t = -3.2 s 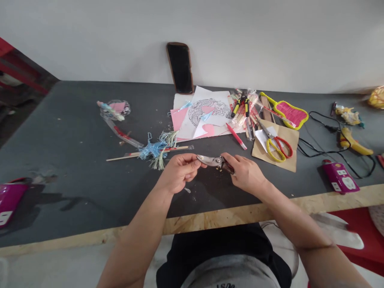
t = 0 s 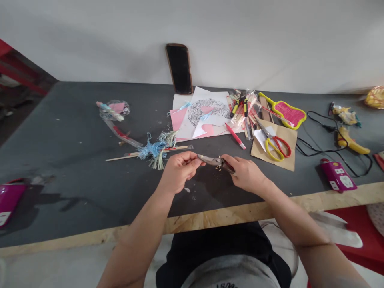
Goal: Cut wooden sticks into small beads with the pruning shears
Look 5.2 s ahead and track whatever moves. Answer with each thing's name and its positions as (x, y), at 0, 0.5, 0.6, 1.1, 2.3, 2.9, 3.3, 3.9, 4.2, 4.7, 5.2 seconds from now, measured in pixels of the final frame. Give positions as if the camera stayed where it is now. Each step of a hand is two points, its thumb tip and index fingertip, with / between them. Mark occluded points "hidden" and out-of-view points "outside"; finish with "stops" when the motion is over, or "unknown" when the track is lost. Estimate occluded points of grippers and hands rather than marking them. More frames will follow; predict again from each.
red-handled pruning shears: (220, 162) (224, 159) (223, 159) (221, 161) (224, 154) (223, 155) (222, 158) (222, 160) (221, 161) (222, 162) (225, 160)
left hand: (207, 159)/(203, 164) (206, 159)/(205, 163) (206, 160)/(204, 164) (204, 162)/(202, 165) (205, 159)/(205, 159) (207, 160)/(206, 162) (208, 160)/(209, 164) (210, 163)/(211, 164) (209, 167)/(209, 167) (209, 164)/(205, 171) (204, 162)/(201, 167)
right hand: (234, 172)/(222, 158) (232, 166)/(222, 148) (232, 165)/(222, 148) (229, 167)/(219, 149) (233, 166)/(228, 160) (229, 164)/(226, 161) (227, 166)/(222, 150) (230, 167)/(220, 148) (228, 168)/(218, 153) (231, 171)/(220, 156) (229, 166)/(221, 153)

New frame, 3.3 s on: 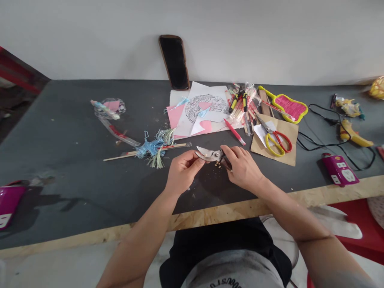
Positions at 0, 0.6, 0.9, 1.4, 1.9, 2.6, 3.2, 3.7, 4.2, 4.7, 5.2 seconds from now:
red-handled pruning shears: (220, 156) (219, 157) (219, 159) (220, 160) (223, 157) (245, 144) stops
short wooden stick: (197, 158) (197, 160) (196, 162) (197, 161) (197, 158) (182, 141) (182, 144) (186, 144) (191, 147) (190, 148) (187, 155)
left hand: (206, 158)/(207, 162) (207, 161)/(209, 162) (207, 165)/(208, 164) (208, 162)/(204, 168) (201, 160)/(199, 165) (189, 145)/(187, 143) (189, 147)/(189, 145) (192, 148)/(193, 146) (197, 151)/(197, 148) (200, 151)/(199, 149) (207, 159)/(204, 155)
right hand: (227, 163)/(220, 147) (229, 164)/(219, 145) (227, 165)/(217, 150) (230, 168)/(219, 153) (229, 163)/(220, 150) (243, 136)/(238, 131) (222, 138)/(220, 139) (225, 156)/(221, 158) (241, 152)/(237, 152) (229, 159)/(225, 160) (223, 157)/(220, 159)

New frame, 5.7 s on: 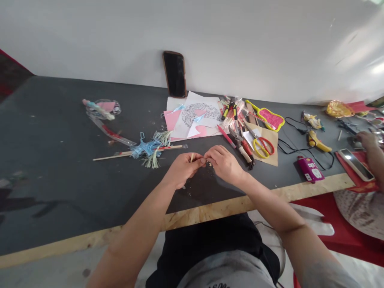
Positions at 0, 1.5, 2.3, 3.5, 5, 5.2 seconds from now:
red-handled pruning shears: (241, 146) (225, 158) (227, 160) (244, 150) stops
short wooden stick: (191, 158) (181, 153) (186, 154) (200, 153) (209, 160) (209, 160)
left hand: (212, 159)/(204, 165) (202, 153)/(198, 154) (205, 156)/(201, 158) (206, 156)/(205, 153) (212, 160)/(210, 164) (213, 160)/(210, 165)
right hand: (209, 157)/(203, 162) (237, 172)/(226, 165) (238, 168)/(231, 166) (219, 160)/(217, 163) (210, 157)/(211, 160) (210, 157)/(211, 161)

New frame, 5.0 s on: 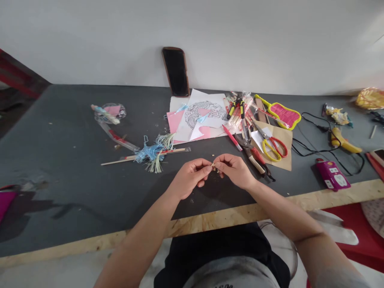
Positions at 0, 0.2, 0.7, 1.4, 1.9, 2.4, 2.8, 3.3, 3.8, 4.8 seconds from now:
right hand: (213, 163)/(214, 166) (213, 164)/(214, 166) (212, 164)/(214, 167) (212, 165)/(214, 168) (211, 165)/(213, 168) (212, 166)/(214, 168) (213, 166)/(216, 169) (212, 167)/(215, 170) (219, 162)/(218, 167) (253, 158)/(259, 162)

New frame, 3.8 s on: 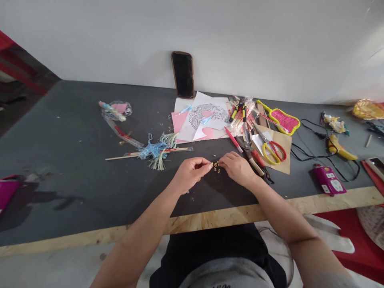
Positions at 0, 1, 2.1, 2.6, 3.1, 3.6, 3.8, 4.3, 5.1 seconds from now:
red-handled pruning shears: (252, 158) (257, 155) (230, 162) (229, 164) (230, 165) (229, 165) (226, 158) (223, 160) (221, 161)
short wooden stick: (212, 164) (211, 162) (205, 158) (206, 161) (207, 161) (207, 161) (203, 155) (202, 157) (200, 157)
left hand: (215, 166)/(212, 170) (215, 164)/(211, 166) (209, 160)/(207, 161) (210, 162)/(209, 165) (211, 163)/(210, 165) (210, 162)/(210, 164) (207, 159)/(205, 160) stops
right hand: (220, 163)/(219, 167) (253, 160)/(259, 165) (245, 183)/(230, 170) (244, 181)/(232, 173) (236, 179)/(233, 159) (240, 177)/(231, 161) (240, 171)/(230, 153) (237, 172)/(224, 150) (233, 170)/(224, 152)

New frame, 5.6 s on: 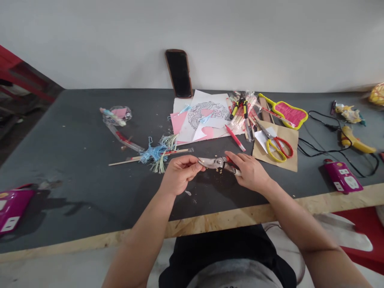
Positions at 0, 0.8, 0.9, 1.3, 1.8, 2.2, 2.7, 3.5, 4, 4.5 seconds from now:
red-handled pruning shears: (223, 163) (224, 162) (224, 162) (223, 164) (223, 161) (223, 163) (223, 161) (225, 174) (223, 178) (229, 183)
short wooden stick: (199, 162) (199, 161) (199, 161) (198, 162) (198, 159) (198, 161) (199, 157) (200, 169) (200, 176) (203, 183)
left hand: (206, 166)/(203, 165) (204, 162)/(205, 166) (205, 163)/(205, 168) (205, 163)/(204, 165) (201, 160)/(202, 160) (206, 166)/(204, 164) (203, 160)/(203, 160) (205, 169)/(204, 173) (205, 176)/(204, 175) (208, 184)/(207, 186)
right hand: (234, 170)/(225, 154) (237, 171)/(226, 150) (237, 170)/(226, 150) (234, 170)/(226, 158) (236, 170)/(226, 150) (236, 171)/(224, 150) (234, 168)/(226, 157) (239, 188)/(229, 164) (239, 189)/(231, 174) (242, 193)/(230, 170)

